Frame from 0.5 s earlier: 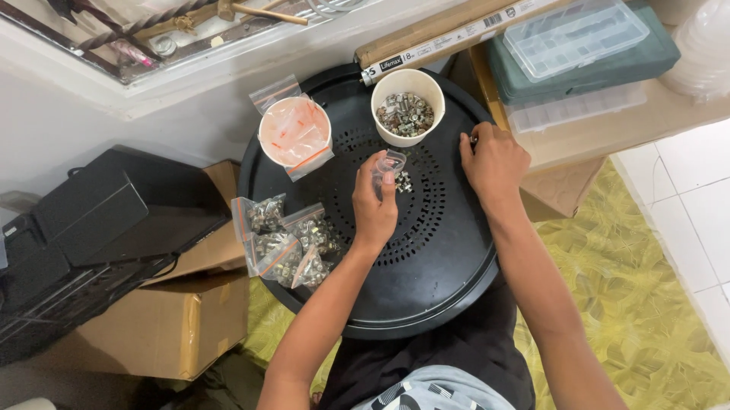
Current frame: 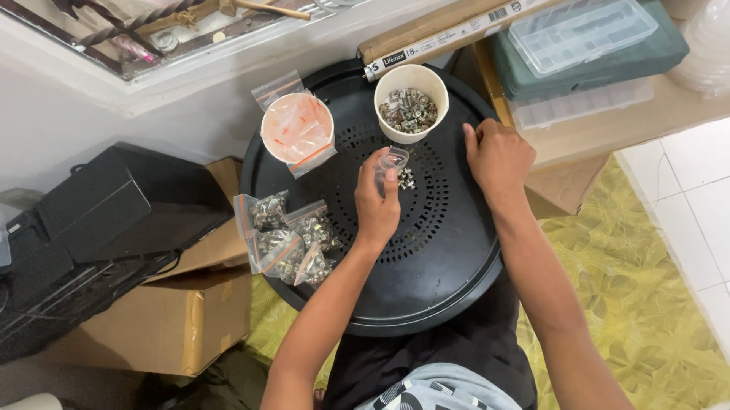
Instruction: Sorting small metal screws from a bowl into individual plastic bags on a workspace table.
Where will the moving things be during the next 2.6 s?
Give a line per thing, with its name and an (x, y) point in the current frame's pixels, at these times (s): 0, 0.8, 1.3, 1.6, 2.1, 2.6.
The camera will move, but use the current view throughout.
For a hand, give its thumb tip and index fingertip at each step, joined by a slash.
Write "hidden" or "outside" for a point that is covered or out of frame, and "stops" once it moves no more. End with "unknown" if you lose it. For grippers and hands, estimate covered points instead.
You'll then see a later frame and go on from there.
right hand: (465, 128)/(483, 142) (449, 138)/(459, 136) (426, 174)/(419, 160) (429, 167)/(421, 159) (425, 171)/(421, 163) (418, 185)/(415, 171)

